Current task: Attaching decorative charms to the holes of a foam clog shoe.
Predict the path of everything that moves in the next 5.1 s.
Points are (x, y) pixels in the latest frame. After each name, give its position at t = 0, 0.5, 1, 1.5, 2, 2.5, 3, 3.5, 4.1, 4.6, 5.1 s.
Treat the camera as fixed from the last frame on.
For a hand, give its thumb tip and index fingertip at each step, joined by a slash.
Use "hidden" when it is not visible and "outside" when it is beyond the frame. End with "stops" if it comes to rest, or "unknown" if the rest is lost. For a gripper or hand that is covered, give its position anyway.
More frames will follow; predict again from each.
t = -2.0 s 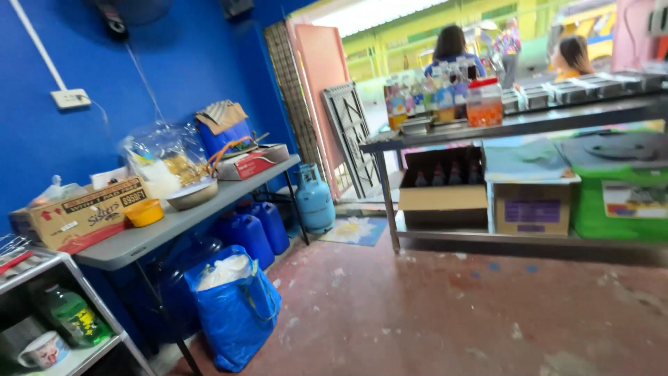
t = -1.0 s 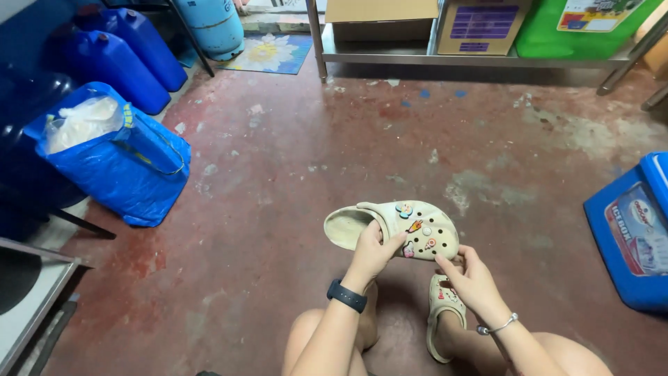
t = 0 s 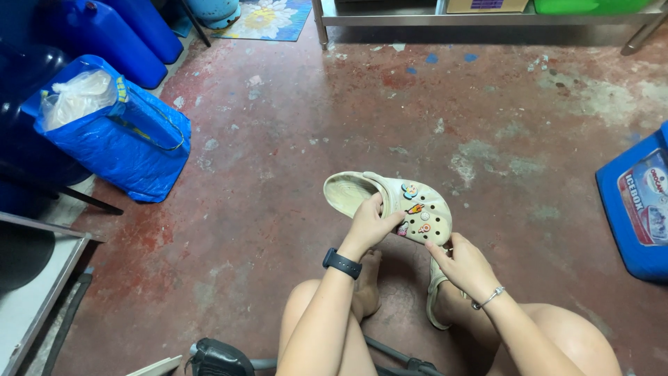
cream foam clog: (389, 207) (410, 212) (413, 222) (411, 225) (411, 230) (397, 224) (395, 225) (389, 230) (388, 213) (396, 208) (394, 213)
blue cartoon charm: (410, 191) (426, 207) (440, 221) (438, 227) (438, 227) (423, 238) (420, 240) (416, 250) (464, 234) (460, 236) (456, 239)
orange flame charm: (415, 209) (437, 239) (436, 242) (433, 244) (432, 246) (417, 255) (416, 257) (410, 257) (413, 213) (418, 204) (422, 214)
orange and white patterned charm: (424, 228) (438, 256) (437, 264) (433, 267) (432, 268) (415, 271) (412, 273) (411, 275) (428, 228) (434, 218) hidden
round white charm: (425, 215) (434, 234) (443, 253) (439, 256) (438, 258) (424, 263) (420, 265) (417, 265) (424, 217) (430, 205) hidden
left hand: (406, 214)/(398, 203) (431, 239)/(420, 232) (432, 231)/(417, 235) (432, 231)/(414, 234) (430, 232)/(414, 235) (433, 230)/(417, 224) (424, 228)/(404, 221) (420, 227)/(401, 220) (413, 196)/(393, 191) (405, 194)/(390, 185) (412, 201)/(402, 188)
right hand: (426, 243)/(443, 244) (437, 227)/(442, 212) (438, 234)/(444, 220) (434, 238)/(442, 227) (434, 238)/(442, 226) (421, 248)/(426, 235) (418, 248)/(426, 237) (418, 252)/(420, 247) (438, 226)/(445, 220) (434, 227)/(439, 212) (428, 226)/(435, 211)

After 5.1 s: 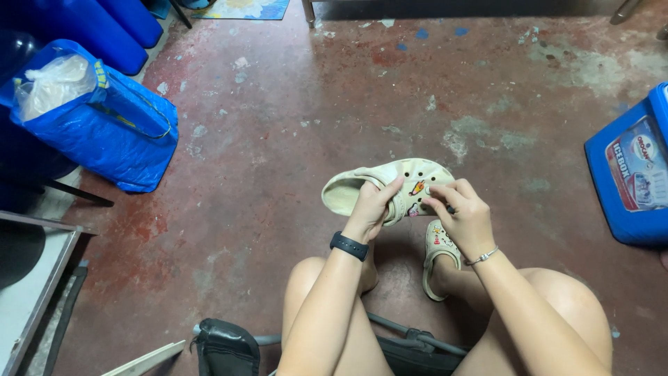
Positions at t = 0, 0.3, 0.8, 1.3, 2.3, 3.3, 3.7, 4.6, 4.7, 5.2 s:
orange flame charm: (417, 188) (419, 202) (419, 206) (421, 202) (426, 194) (424, 205) (425, 210) (424, 210) (426, 200) (401, 174)
orange and white patterned charm: hidden hidden hidden hidden (429, 223) (419, 230) (421, 236) (423, 238) (430, 231) (428, 201)
round white charm: hidden hidden hidden hidden hidden (425, 224) (426, 228) (429, 231) (433, 222) (424, 189)
left hand: (407, 175)/(397, 163) (412, 185)/(402, 173) (413, 188)/(405, 178) (416, 190)/(406, 176) (423, 204)/(420, 196) (422, 208)/(410, 207) (422, 212)/(410, 216) (424, 208)/(420, 205) (427, 201)/(420, 195) (408, 177)/(397, 172)
right hand: (424, 199)/(430, 185) (421, 202)/(420, 191) (421, 202)/(419, 197) (429, 192)/(425, 192) (431, 198)/(428, 189) (425, 211)/(427, 203) (426, 215)/(428, 205) (426, 212)/(441, 206) (427, 207)/(442, 203) (427, 206)/(432, 190)

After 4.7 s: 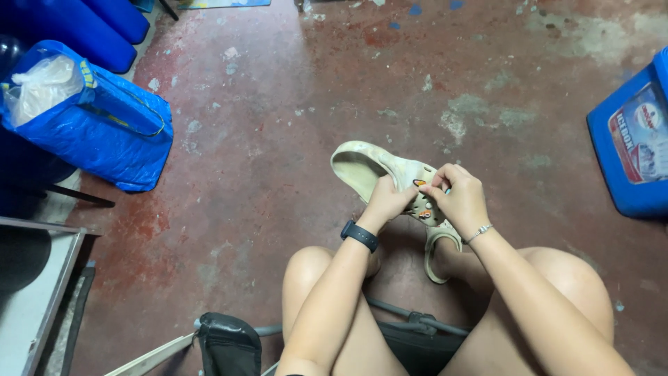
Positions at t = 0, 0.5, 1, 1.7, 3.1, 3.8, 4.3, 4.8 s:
cream foam clog: (389, 178) (377, 168) (382, 173) (377, 175) (375, 179) (378, 185) (378, 176) (376, 177)
orange flame charm: (420, 183) (392, 157) (398, 160) (400, 171) (398, 169) (384, 170) (397, 167) (398, 170)
orange and white patterned charm: (425, 214) (422, 183) hidden hidden hidden (422, 182) hidden hidden
round white charm: (428, 205) (417, 172) (423, 174) hidden hidden (414, 175) hidden hidden
left hand: (420, 184)/(414, 178) (399, 160)/(389, 156) (407, 165)/(399, 158) (423, 179)/(405, 168) (414, 176)/(399, 169) (404, 169)/(393, 168) (416, 168)/(398, 160) (414, 176)/(400, 166)
right hand: (421, 190)/(436, 185) (421, 188)/(425, 172) (421, 181)/(425, 171) (417, 195)/(425, 190) (418, 188)/(422, 182) (420, 184)/(426, 178) (422, 182)/(423, 173) (422, 189)/(427, 180)

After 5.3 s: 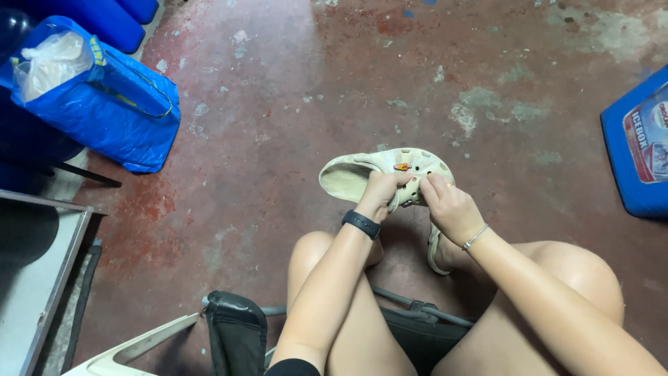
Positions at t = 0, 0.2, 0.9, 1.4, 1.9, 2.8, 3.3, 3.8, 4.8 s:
cream foam clog: (386, 173) (387, 178) (399, 181) (413, 188) (417, 194) (408, 191) (401, 184) (398, 176) (396, 179)
orange flame charm: (402, 166) (404, 171) (417, 176) (431, 186) (434, 195) (426, 186) (424, 174) (411, 161) (407, 157)
left hand: (416, 173)/(402, 170) (417, 176)/(402, 175) (439, 196)/(428, 177) (454, 210)/(447, 188) (453, 217)/(454, 197) (456, 205)/(445, 185) (450, 188)/(436, 176) (436, 168)/(422, 161) (434, 187)/(427, 166)
right hand: (434, 190)/(424, 179) (435, 196)/(422, 184) (451, 202)/(438, 192) (464, 221)/(452, 205) (471, 230)/(455, 214) (454, 213)/(447, 201) (450, 198)/(446, 187) (460, 176)/(459, 185) (446, 181)/(448, 169)

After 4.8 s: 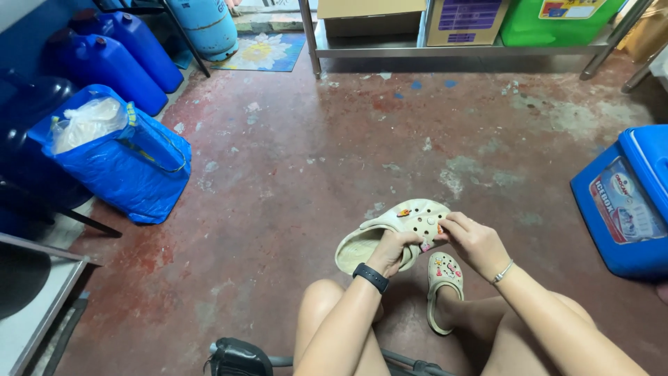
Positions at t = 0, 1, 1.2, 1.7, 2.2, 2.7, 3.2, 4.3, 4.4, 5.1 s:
orange and white patterned charm: (440, 229) (455, 220) (458, 218) hidden hidden hidden hidden hidden hidden hidden
round white charm: (431, 220) (433, 219) (435, 221) (433, 219) (433, 219) hidden hidden hidden hidden (452, 224)
left hand: (429, 240)/(422, 221) (427, 240)/(421, 232) (425, 237)/(419, 227) (435, 227)/(422, 212) (433, 226)/(422, 211) (435, 229)/(422, 215) (431, 219)/(418, 208) (439, 224)/(427, 215) (439, 224)/(427, 216) (423, 219)/(410, 209)
right hand: (440, 234)/(441, 223) (460, 209)/(452, 206) (464, 210)/(456, 206) (435, 226)/(435, 213) (431, 229)/(434, 217) (434, 220)/(442, 222) (428, 219)/(440, 211) (441, 217)/(448, 221) (443, 215)/(449, 221) (457, 218)/(454, 232)

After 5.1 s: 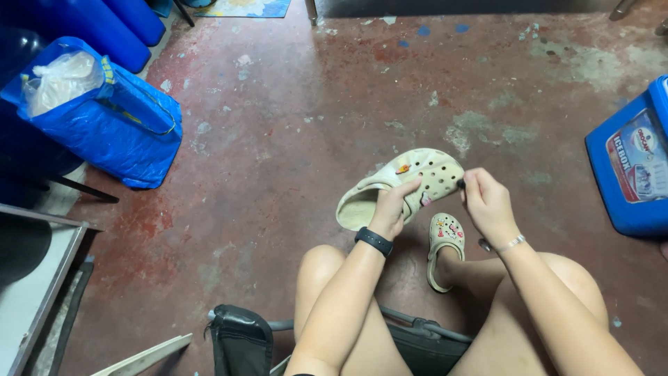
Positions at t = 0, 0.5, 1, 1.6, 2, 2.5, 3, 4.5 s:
blue cartoon charm: hidden (464, 293) (467, 234) (466, 173) (448, 194) (442, 202) (444, 198) (453, 195)
orange flame charm: (403, 169) (404, 169) (406, 169) (406, 164) (412, 165) (420, 172) (420, 173) (430, 179)
round white charm: (460, 184) (457, 272) hidden hidden hidden hidden hidden hidden
left hand: (429, 179)/(415, 168) (422, 181)/(419, 172) (421, 177)/(423, 167) (428, 167)/(424, 168) (426, 145)/(418, 168) (444, 161)/(429, 175) (437, 206)/(435, 190) (453, 209)/(433, 208)
right hand: (466, 177)/(461, 192) (461, 275)/(448, 266) (468, 241)/(462, 217) (464, 178)/(465, 171) (451, 197)/(453, 186) (445, 202)/(443, 193) (452, 200)/(452, 193) (459, 196)/(460, 192)

